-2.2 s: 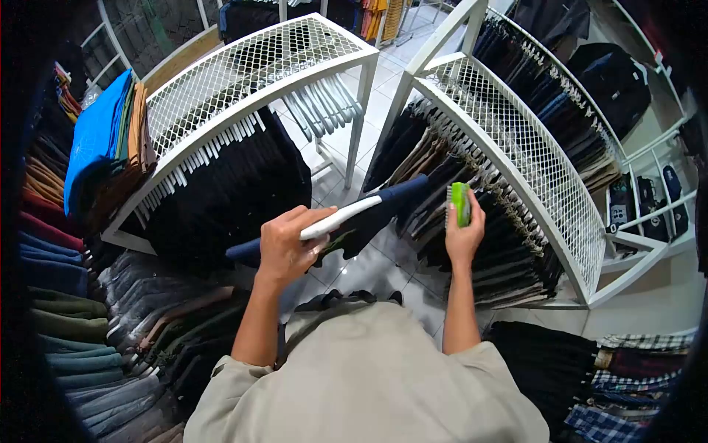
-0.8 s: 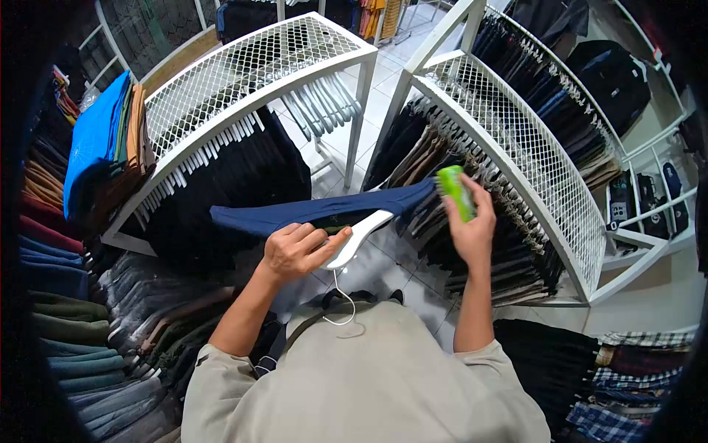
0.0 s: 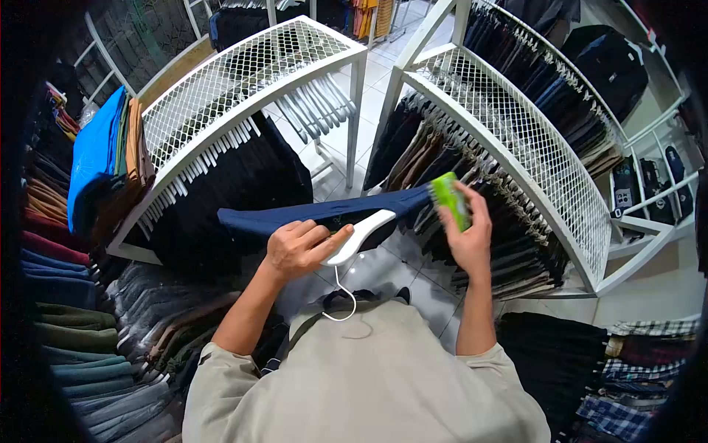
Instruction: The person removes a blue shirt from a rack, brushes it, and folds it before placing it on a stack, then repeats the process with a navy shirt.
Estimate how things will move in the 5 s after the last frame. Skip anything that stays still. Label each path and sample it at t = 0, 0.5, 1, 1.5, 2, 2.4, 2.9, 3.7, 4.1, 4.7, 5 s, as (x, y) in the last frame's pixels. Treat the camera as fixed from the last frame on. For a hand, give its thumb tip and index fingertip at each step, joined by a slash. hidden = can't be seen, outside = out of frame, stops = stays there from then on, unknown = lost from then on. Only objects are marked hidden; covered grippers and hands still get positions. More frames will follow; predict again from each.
navy T-shirt with green logo: (323, 213) (369, 241) (372, 251) (363, 205) (348, 226) (344, 240) (309, 207) (310, 189) (343, 190) (471, 231) (520, 271)
white hanger with red label: (347, 244) (371, 210) (372, 164) (332, 170) (323, 187) (315, 206) (338, 240) (340, 236) (363, 239) (464, 256) (527, 244)
green clothes brush: (450, 199) (454, 206) (403, 220) (467, 158) (415, 180) (407, 189) (438, 168) (420, 181) (434, 204) (560, 254) (596, 259)
left hand: (336, 243)/(349, 227) (366, 223)/(372, 205) (390, 171)/(357, 140) (324, 160)/(332, 173) (306, 172)/(321, 181) (333, 218)/(328, 201) (329, 237)/(346, 220) (331, 231)/(354, 225) (353, 233)/(376, 228) (449, 252)/(479, 249) (528, 257)/(532, 246)
right hand: (444, 209)/(457, 185) (455, 217)/(445, 185) (378, 240)/(400, 200) (455, 152)/(486, 145) (399, 185)/(435, 158) (391, 199)/(426, 161) (426, 173)/(448, 145) (404, 199)/(422, 162) (418, 217)/(443, 181) (554, 251)/(572, 248) (592, 260)/(604, 260)

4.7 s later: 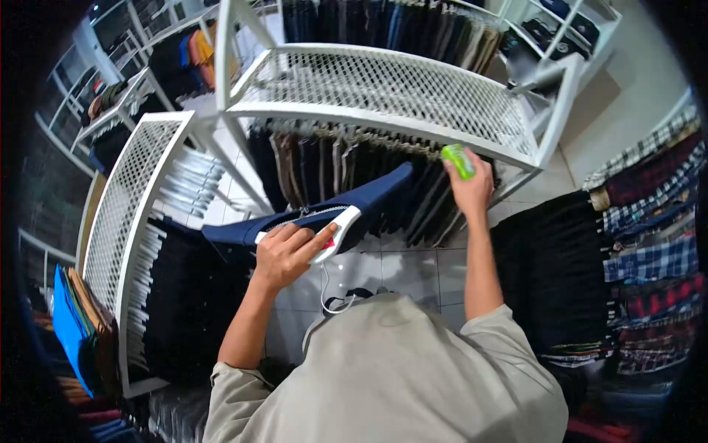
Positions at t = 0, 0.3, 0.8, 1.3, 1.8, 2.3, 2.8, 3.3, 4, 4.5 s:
navy T-shirt with green logo: (321, 213) (402, 213) (388, 227) (290, 263) (237, 237) (329, 184) (377, 43) (377, 89) stops
white hanger with red label: (330, 238) (390, 183) (378, 175) (245, 190) (224, 166) (362, 81) outside (388, 29) (387, 38) (379, 45)
green clothes brush: (458, 162) (514, 138) stops
left hand: (317, 243)/(334, 224) (401, 195)/(398, 181) (399, 192)/(381, 179) (267, 201)/(231, 183) (215, 187)/(215, 160) (271, 132)/(256, 122) outside (355, 34)/(341, 36) (348, 30)/(343, 38) (348, 28)/(343, 32)
right hand: (448, 164)/(468, 148) (510, 142)/(524, 132) (438, 199)/(428, 175) (292, 251)/(295, 241) (299, 162)/(297, 130) (428, 139)/(444, 126) outside (410, 41)/(417, 47) (384, 25)/(390, 19) (376, 48)/(372, 45)

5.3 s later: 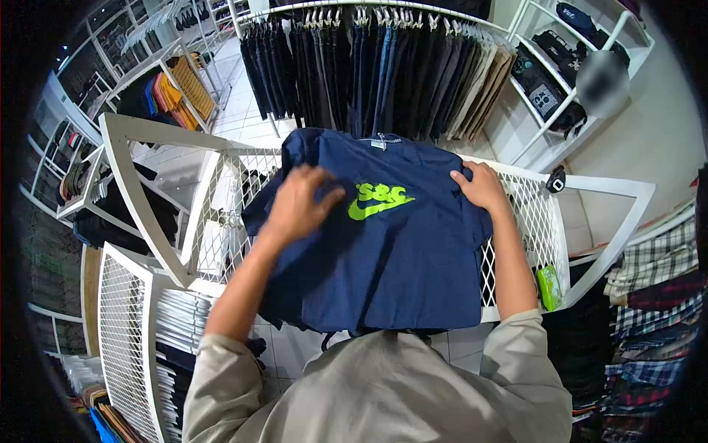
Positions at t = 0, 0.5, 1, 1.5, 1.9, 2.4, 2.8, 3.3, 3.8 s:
navy T-shirt with green logo: (374, 233) (376, 233) (377, 236) (373, 243) (372, 255) (371, 278) (374, 285) (372, 256) (369, 251)
white hanger with red label: hidden hidden hidden hidden hidden hidden hidden (359, 346) (376, 367)
left hand: (339, 193)/(329, 182) (363, 275)/(347, 253) (370, 277)/(342, 267) (361, 297)/(344, 293) (356, 358)/(339, 351) (353, 397)/(339, 375) (297, 358)/(295, 340) (326, 322)/(332, 301) (321, 331)/(320, 313)
right hand: (454, 174)/(466, 165) (475, 147)/(484, 150) (385, 189)/(402, 194) (388, 211)/(406, 197) (391, 356)/(392, 349) (395, 395)/(392, 387) (430, 395)/(438, 388) (393, 318)/(409, 309) (377, 362)/(393, 363)

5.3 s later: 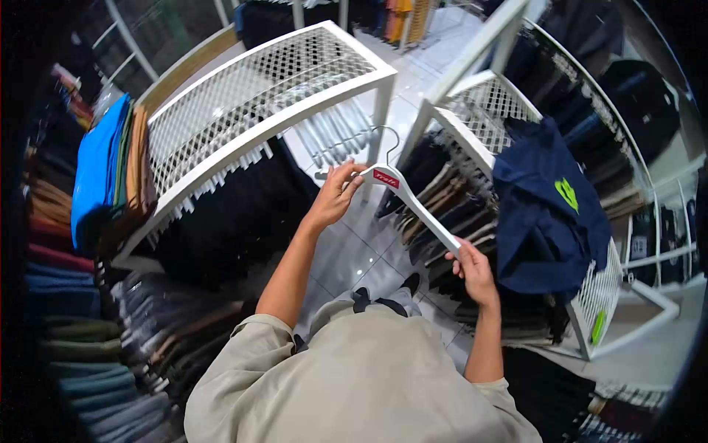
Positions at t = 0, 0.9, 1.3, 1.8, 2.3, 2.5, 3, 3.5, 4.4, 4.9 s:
navy T-shirt with green logo: (550, 210) (550, 210) (550, 210) (550, 210) (550, 210) (539, 214) (527, 214) (571, 205) (488, 291) (509, 312)
white hanger with red label: (393, 183) (304, 150) (306, 147) hidden hidden hidden hidden hidden hidden hidden
left hand: (364, 182)/(366, 171) (304, 171)/(306, 164) (304, 166)/(311, 164) (388, 212)/(391, 208) (546, 165)/(541, 161) (565, 140)/(558, 135) (553, 122)/(546, 113) (595, 93)/(580, 86) (480, 118)/(465, 109) (459, 138)/(467, 130)
right hand: (461, 247)/(449, 238) (311, 163)/(313, 157) (308, 160)/(304, 165) (422, 222)/(420, 213) (593, 242)/(593, 237) (608, 216)/(607, 214) (601, 195)/(600, 198) (653, 221)/(652, 222) (622, 340)/(627, 334) (609, 394)/(610, 390)

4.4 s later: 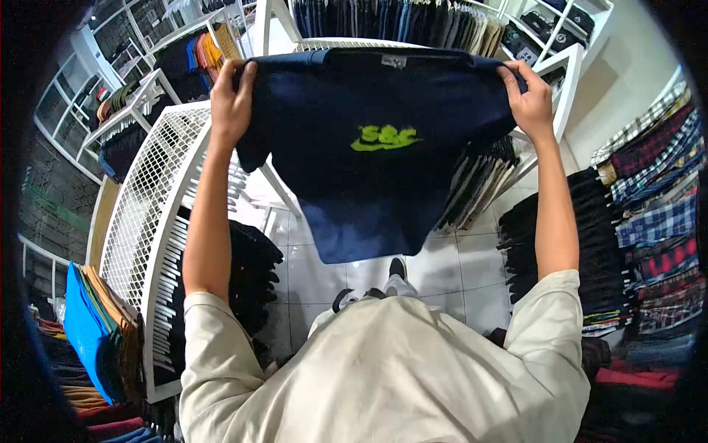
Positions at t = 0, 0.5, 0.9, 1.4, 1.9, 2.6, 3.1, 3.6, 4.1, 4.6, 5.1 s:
navy T-shirt with green logo: (376, 150) (414, 152) (359, 180) (315, 150) (374, 149) (362, 117) (372, 148) (389, 140) (400, 80) (408, 88) (402, 89)
left hand: (253, 64)/(249, 69) (271, 89)/(273, 81) (325, 42)/(350, 31) (271, 78)/(279, 58) (372, 75)/(375, 74) outside (240, 22)/(252, 33) (241, 46)/(249, 51) outside outside/(333, 4) (315, 17)/(316, 19)
right hand: (502, 69)/(504, 64) (549, 105)/(550, 105) (467, 205)/(447, 160) (389, 63)/(383, 65) (432, 88)/(432, 78) (413, 209)/(420, 194) (525, 160)/(521, 154) (558, 125)/(549, 122) (563, 82)/(557, 84) (491, 43)/(491, 48) (503, 67)/(503, 67)

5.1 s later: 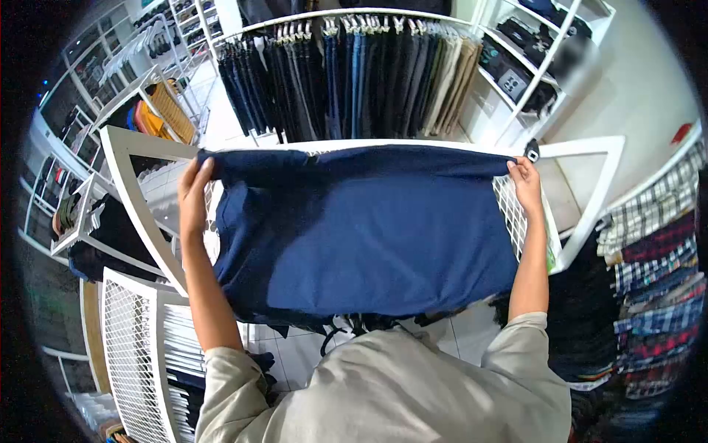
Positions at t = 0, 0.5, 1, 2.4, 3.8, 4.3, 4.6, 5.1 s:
navy T-shirt with green logo: (365, 233) (361, 248) (353, 232) (345, 277) (359, 231) (335, 233) (313, 223) (293, 223)
left hand: (206, 162)/(212, 156) (226, 205)/(235, 184) (195, 179)/(205, 168) (299, 372)/(295, 356) (241, 244)/(234, 232) (233, 278)/(210, 274) (241, 286)/(217, 285) (242, 293)/(228, 283)
right hand: (509, 165)/(508, 163) (485, 177)/(484, 175) (504, 152)/(500, 150) (406, 317)/(403, 304) (491, 211)/(503, 198) (250, 241)/(246, 232) (216, 253)/(218, 242) (205, 237)/(215, 241)

